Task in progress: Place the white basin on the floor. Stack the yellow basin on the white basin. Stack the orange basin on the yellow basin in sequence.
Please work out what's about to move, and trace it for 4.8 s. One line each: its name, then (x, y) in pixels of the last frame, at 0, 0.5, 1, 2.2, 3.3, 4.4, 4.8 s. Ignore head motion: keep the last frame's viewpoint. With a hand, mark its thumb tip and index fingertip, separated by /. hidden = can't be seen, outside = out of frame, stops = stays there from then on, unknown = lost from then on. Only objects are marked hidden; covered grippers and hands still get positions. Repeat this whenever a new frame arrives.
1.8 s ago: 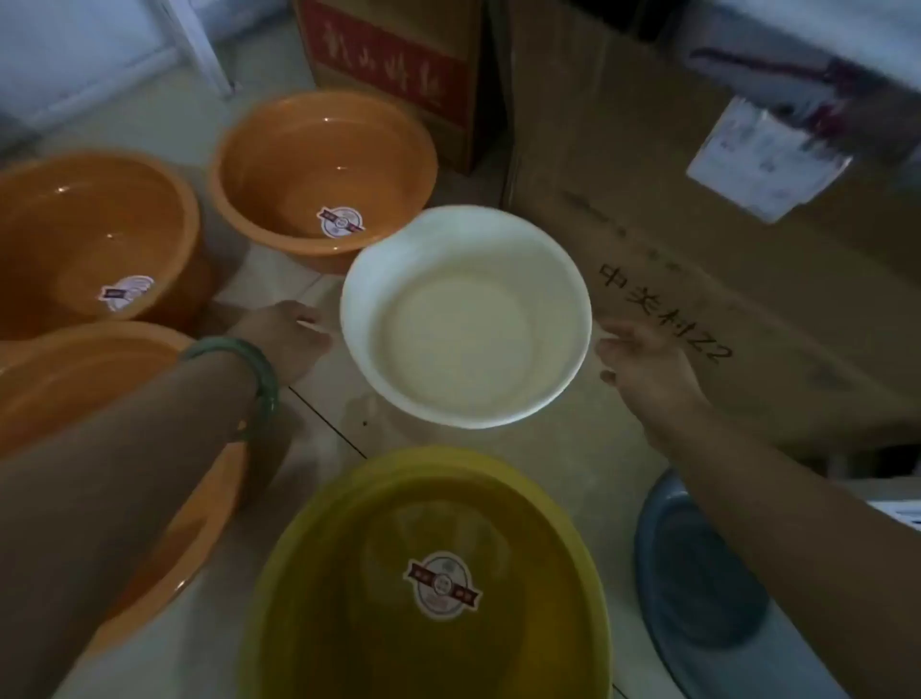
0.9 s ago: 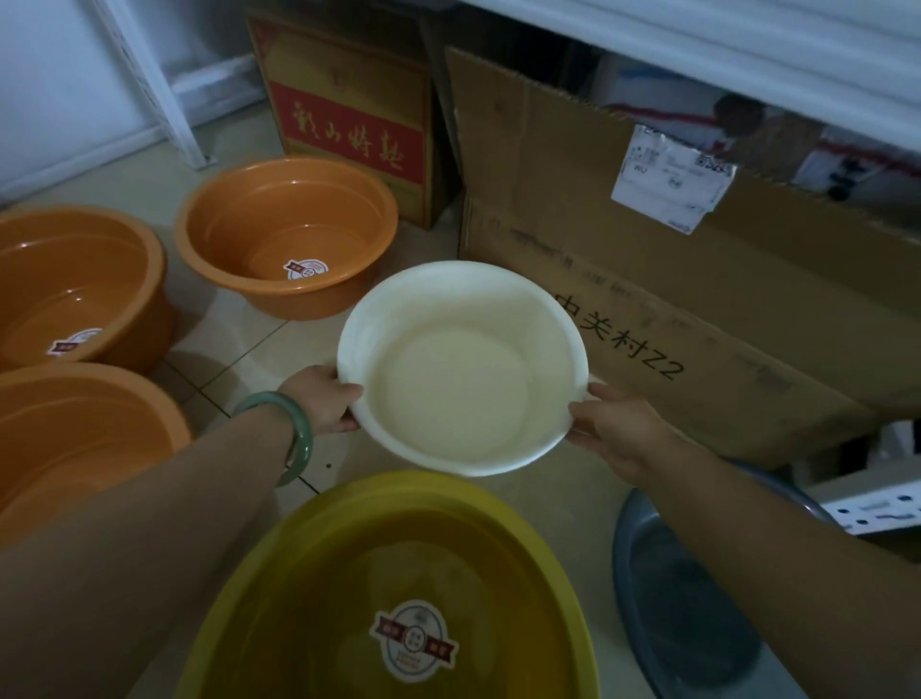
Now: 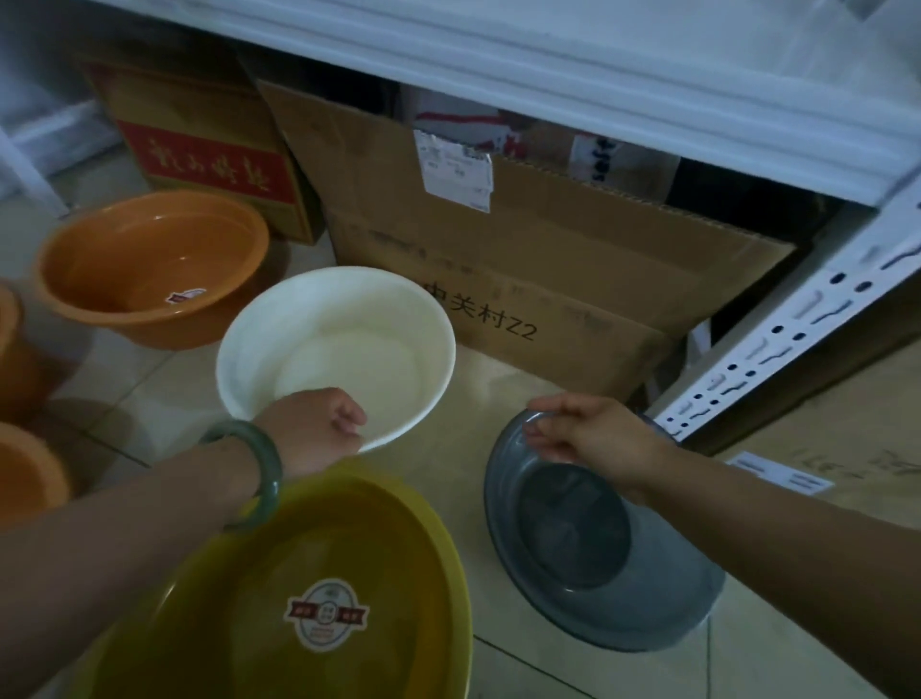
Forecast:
yellow plastic basin: (295, 591) (295, 591) (326, 648) (319, 319) (343, 364) (271, 428) (271, 428)
left hand: (364, 433)/(371, 417) (110, 663)/(108, 599) outside/(111, 682) (161, 330)/(163, 323) (227, 373)/(223, 352) outside outside
right hand: (537, 423)/(527, 407) (423, 546)/(420, 501) (421, 598)/(424, 558) (438, 307)/(436, 302) (434, 346)/(436, 327) (328, 380)/(345, 325) (17, 462)/(23, 395)

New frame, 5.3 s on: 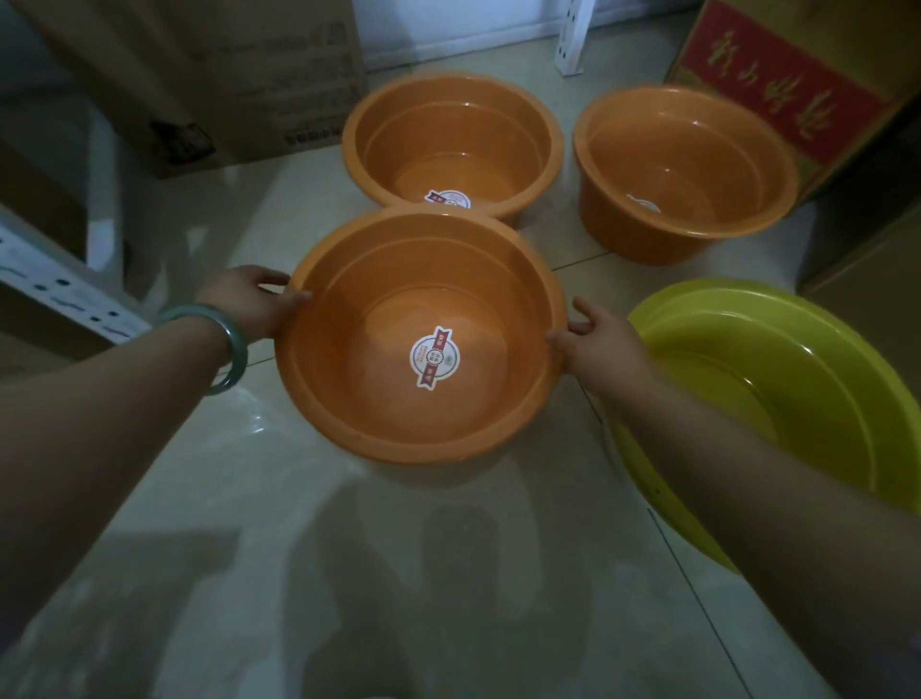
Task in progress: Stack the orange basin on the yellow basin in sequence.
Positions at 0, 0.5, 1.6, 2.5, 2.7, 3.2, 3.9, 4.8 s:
orange plastic basin: (422, 334) (419, 338) (805, 347) (719, 414) (712, 408) (708, 404) (708, 360) (729, 404)
orange plastic basin: (684, 170) (684, 170) (684, 170) (684, 170) (684, 170) (684, 170) (684, 170) (685, 151)
left hand: (320, 282)/(293, 275) (310, 282)/(290, 278) (711, 254)/(694, 245) (653, 353)/(633, 309) (645, 350)/(625, 302) (641, 346)/(620, 295) (654, 311)/(625, 288) (618, 153)/(588, 181)
right hand: (543, 334)/(575, 297) (541, 349)/(545, 321) outside outside/(907, 446) (904, 462)/(911, 433) (890, 452)/(907, 427) (896, 398)/outside (776, 180)/(823, 184)

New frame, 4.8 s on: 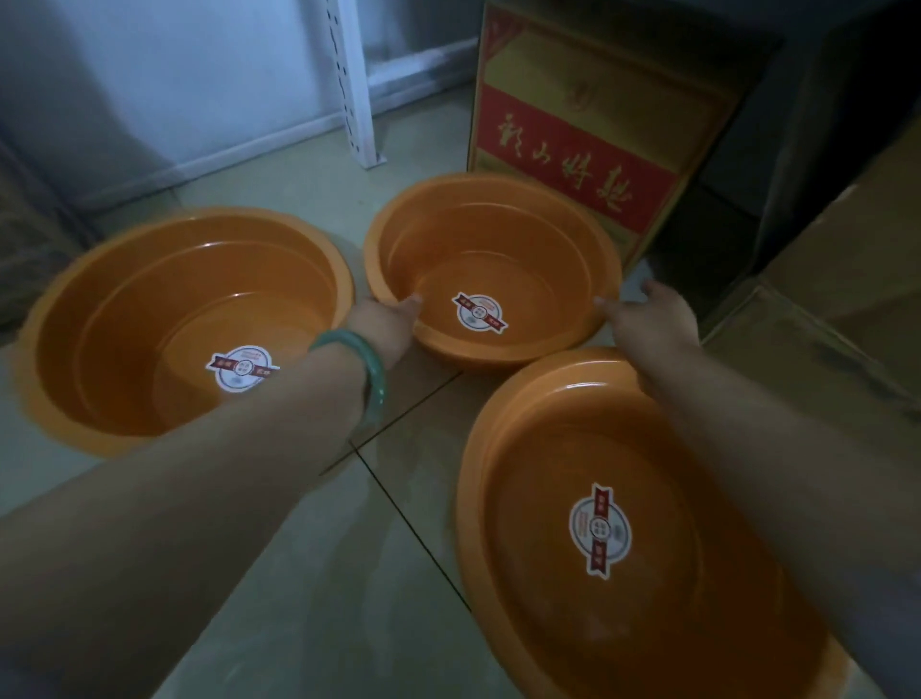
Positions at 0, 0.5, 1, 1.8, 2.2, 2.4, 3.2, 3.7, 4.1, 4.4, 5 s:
orange plastic basin: (492, 270) (484, 264) (532, 187) (792, 570) (724, 599) (687, 594) (641, 498) (630, 480) (628, 458) stops
orange plastic basin: (184, 324) (184, 324) (184, 324) (184, 324) (184, 324) (184, 324) (184, 324) (184, 324) (184, 324) (184, 324) (208, 327)
left hand: (415, 288)/(398, 315) (408, 303)/(398, 308) (393, 221)/(379, 233) (514, 463)/(501, 441) (498, 507)/(478, 493) (495, 523)/(479, 515) (502, 461)/(493, 411) (509, 446)/(492, 397) (365, 367)/(361, 366) (117, 351)/(117, 331) (55, 335)/(1, 325)
right hand: (596, 290)/(645, 276) (575, 300)/(583, 303) (665, 246)/(690, 223) outside (896, 553)/(894, 490) (855, 567)/(838, 517) (800, 516)/(817, 466) (799, 512)/(816, 462) (794, 474)/(847, 434) (629, 383)/(668, 325) (416, 340)/(424, 302)

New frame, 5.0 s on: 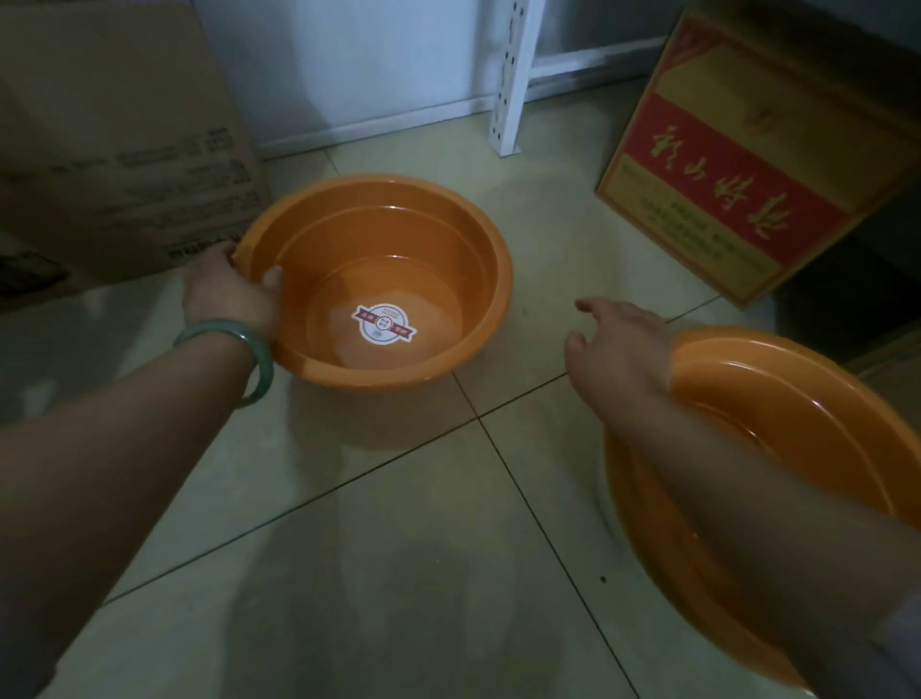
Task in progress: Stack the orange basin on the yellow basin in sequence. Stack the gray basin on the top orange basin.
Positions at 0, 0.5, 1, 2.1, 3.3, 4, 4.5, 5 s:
orange plastic basin: (374, 281) (386, 296) (444, 280) outside (911, 574) outside outside outside
left hand: (276, 265)/(230, 248) (272, 304)/(244, 275) (301, 269)/(279, 235) (732, 393)/(713, 299) (719, 445)/(729, 393) (848, 549)/(828, 464) outside outside
right hand: (579, 328)/(584, 294) (508, 317)/(550, 299) (573, 285)/(582, 306) outside outside outside outside outside

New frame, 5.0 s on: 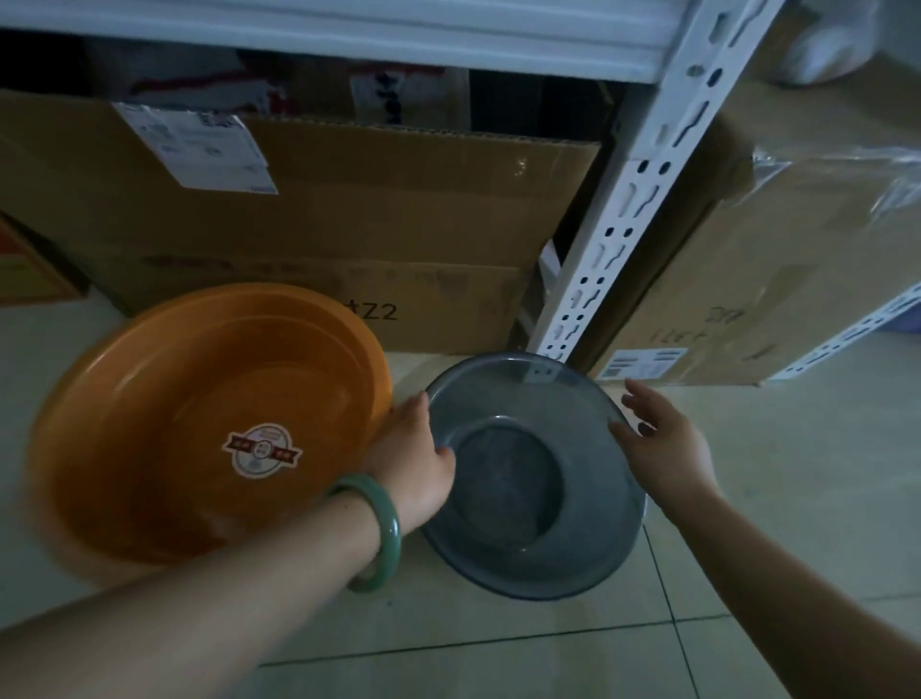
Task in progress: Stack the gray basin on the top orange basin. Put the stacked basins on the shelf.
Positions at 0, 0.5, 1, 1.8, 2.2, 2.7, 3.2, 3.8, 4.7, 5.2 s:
orange plastic basin: (210, 429) (210, 429) (210, 429) (210, 429) (210, 429) (210, 429) (210, 429) (248, 557) (53, 698) outside
translucent gray basin: (528, 476) (542, 473) (412, 379) (215, 411) (229, 431) (239, 426) (239, 426) (230, 429) (33, 487) outside
left hand: (444, 439)/(421, 380) (434, 454)/(416, 456) (257, 363)/(270, 369) (69, 460)/(58, 413) (90, 447)/(73, 414) (103, 452)/(65, 391) (76, 444)/(55, 418) (42, 480)/(81, 485) outside unknown
right hand: (610, 421)/(624, 381) (632, 442)/(625, 428) (545, 321)/(532, 315) (337, 362)/(332, 330) (342, 359)/(349, 336) (335, 380)/(357, 315) (334, 378)/(356, 334) (371, 360)/(364, 375) (285, 364)/(271, 385) outside

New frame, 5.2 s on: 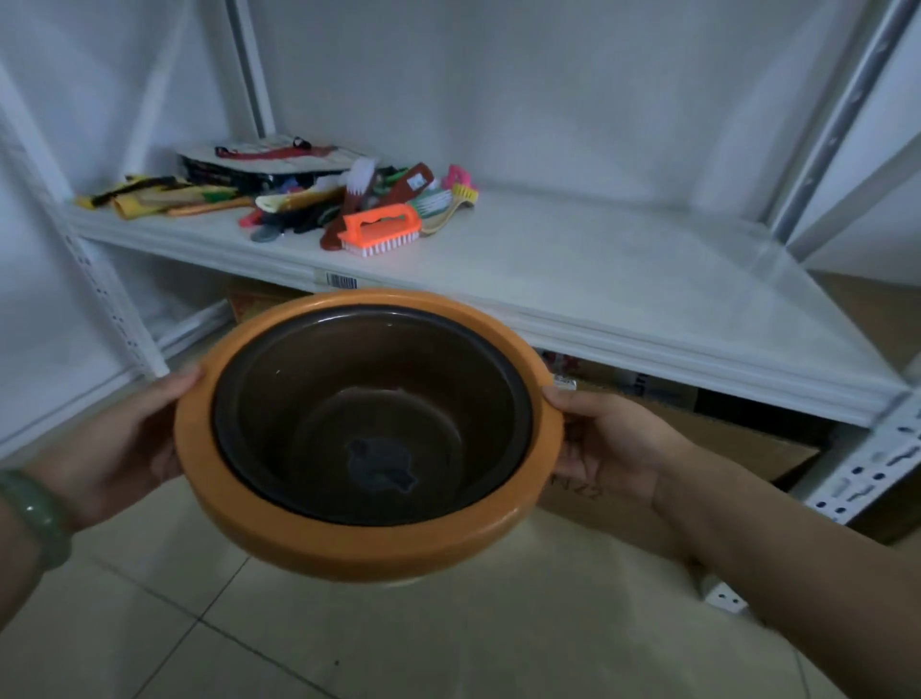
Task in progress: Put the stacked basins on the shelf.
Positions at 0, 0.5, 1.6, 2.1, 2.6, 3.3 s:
white plastic basin: (396, 581) (430, 372) (641, 282) (625, 257) (623, 233) (619, 224)
yellow plastic basin: hidden (433, 350) (642, 256) (630, 241) (630, 214) (628, 202)
orange plastic basin: (367, 548) (432, 300) (653, 224) (639, 215) (638, 194) (637, 186)
translucent gray basin: (371, 415) (425, 188) (656, 161) (651, 153) (656, 126) (655, 119)
left hand: (171, 374)/(211, 381) (205, 91)/(254, 128) (518, 131)/(530, 131) (532, 129)/(539, 139) (545, 113)/(548, 145) (548, 150)/(550, 159)
right hand: (536, 395)/(521, 407) (636, 178)/(616, 197) (807, 171)/(789, 184) (789, 163)/(779, 183) (761, 169)/(773, 178) (753, 159)/(736, 172)

